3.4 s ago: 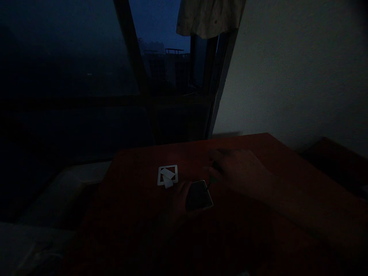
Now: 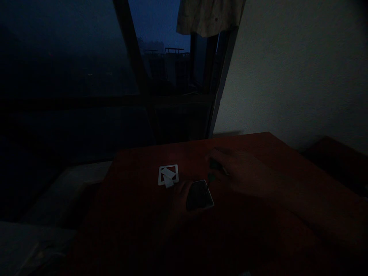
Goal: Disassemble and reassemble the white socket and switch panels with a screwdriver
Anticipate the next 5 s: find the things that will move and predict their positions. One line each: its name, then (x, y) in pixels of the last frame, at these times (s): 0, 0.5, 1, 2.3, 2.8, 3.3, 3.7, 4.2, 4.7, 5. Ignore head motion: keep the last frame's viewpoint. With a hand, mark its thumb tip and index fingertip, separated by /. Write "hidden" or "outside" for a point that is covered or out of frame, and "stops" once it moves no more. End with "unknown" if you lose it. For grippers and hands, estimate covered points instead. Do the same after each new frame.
green-handled screwdriver: (212, 173) (213, 174) (215, 177) (214, 176) (214, 175) (213, 175) (213, 175) (213, 176) (213, 175) (227, 170)
right hand: (216, 171)/(209, 164) (216, 169)/(209, 162) (218, 173)/(215, 168) (212, 168)/(216, 165) (212, 168)/(218, 163) (215, 170)/(211, 161) (211, 169)/(218, 165) (209, 171)/(220, 166) (207, 172)/(220, 166) (233, 159)/(238, 162)

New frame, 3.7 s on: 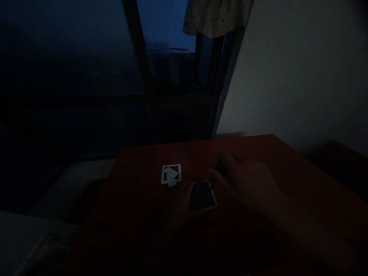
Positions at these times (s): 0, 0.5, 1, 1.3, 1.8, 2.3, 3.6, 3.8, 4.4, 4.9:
green-handled screwdriver: (216, 176) (216, 177) (216, 176) (231, 171) (215, 177) stops
left hand: (204, 211)/(197, 183) (205, 211)/(198, 183) (205, 211)/(198, 182) (206, 213)/(197, 183) (154, 200)/(150, 194) (149, 204)/(154, 202) (188, 193)/(192, 194) stops
right hand: (214, 169)/(221, 165) (212, 172)/(223, 167) (211, 172)/(223, 166) (237, 160)/(242, 163) (223, 177)/(219, 178) (220, 178)/(218, 180) (218, 178)/(218, 179) stops

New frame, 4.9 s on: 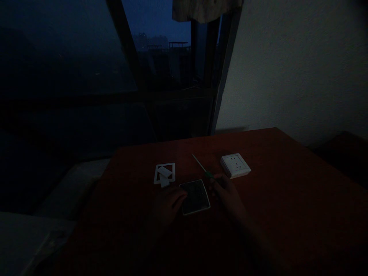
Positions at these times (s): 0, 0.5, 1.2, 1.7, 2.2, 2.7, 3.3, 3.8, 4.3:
green-handled screwdriver: (209, 175) (208, 175) (209, 175) (209, 176) (210, 175) (213, 177) (205, 191) (205, 194) (207, 190)
left hand: (183, 195)/(187, 195) (184, 198)/(188, 198) (183, 198)/(188, 197) (183, 198)/(187, 196) (185, 201)/(185, 186) (196, 214)/(188, 184) stops
right hand: (211, 179)/(212, 180) (211, 179)/(212, 180) (212, 179)/(212, 180) (212, 179)/(213, 180) (213, 181)/(213, 179) (223, 177)/(217, 173) (212, 190)/(207, 190) (214, 193)/(207, 192) (214, 189)/(208, 188)

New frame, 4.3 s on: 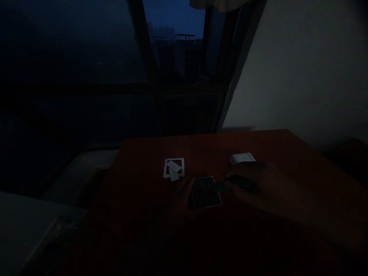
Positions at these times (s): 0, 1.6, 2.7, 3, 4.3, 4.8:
green-handled screwdriver: (223, 186) (200, 175) (203, 170) (204, 172) (202, 175) (197, 182)
right hand: (231, 185)/(223, 184) (197, 179)/(194, 173) (200, 167)/(200, 163) (202, 164)/(200, 160) (198, 169)/(200, 163) (189, 179)/(186, 168)

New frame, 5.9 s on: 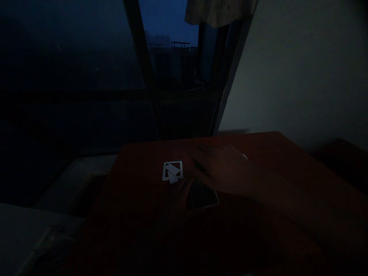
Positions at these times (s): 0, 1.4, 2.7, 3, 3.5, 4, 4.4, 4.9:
right hand: (195, 170)/(193, 161) (200, 173)/(195, 164) (197, 173)/(192, 165) (192, 169)/(196, 164) (193, 169)/(195, 163) (197, 174)/(193, 167) (189, 174)/(193, 166) (192, 171)/(196, 165)

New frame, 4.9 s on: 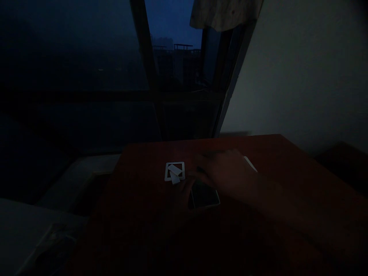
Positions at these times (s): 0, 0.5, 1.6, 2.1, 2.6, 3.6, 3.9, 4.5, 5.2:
green-handled screwdriver: (200, 174) (203, 174) (205, 172) (200, 172) (202, 171) (217, 170) (216, 171) (221, 175) (217, 181)
white switch rocker: (175, 169) (175, 169) (175, 169) (175, 169) (175, 169) (175, 169) (177, 169) (211, 190) (210, 190)
left hand: (206, 207)/(198, 178) (204, 208)/(197, 179) (205, 207)/(198, 179) (204, 207)/(198, 178) (205, 208)/(196, 179) (179, 173)/(175, 163) (178, 173)/(175, 162) (210, 202)/(213, 180) (205, 195)/(203, 179)
right hand: (195, 172)/(199, 166) (203, 175)/(195, 164) (203, 171)/(202, 164) (201, 176)/(196, 170) (198, 174)/(197, 167) (218, 172)/(216, 178) (216, 173)/(214, 178) (214, 180)/(216, 183) (211, 189)/(211, 181)

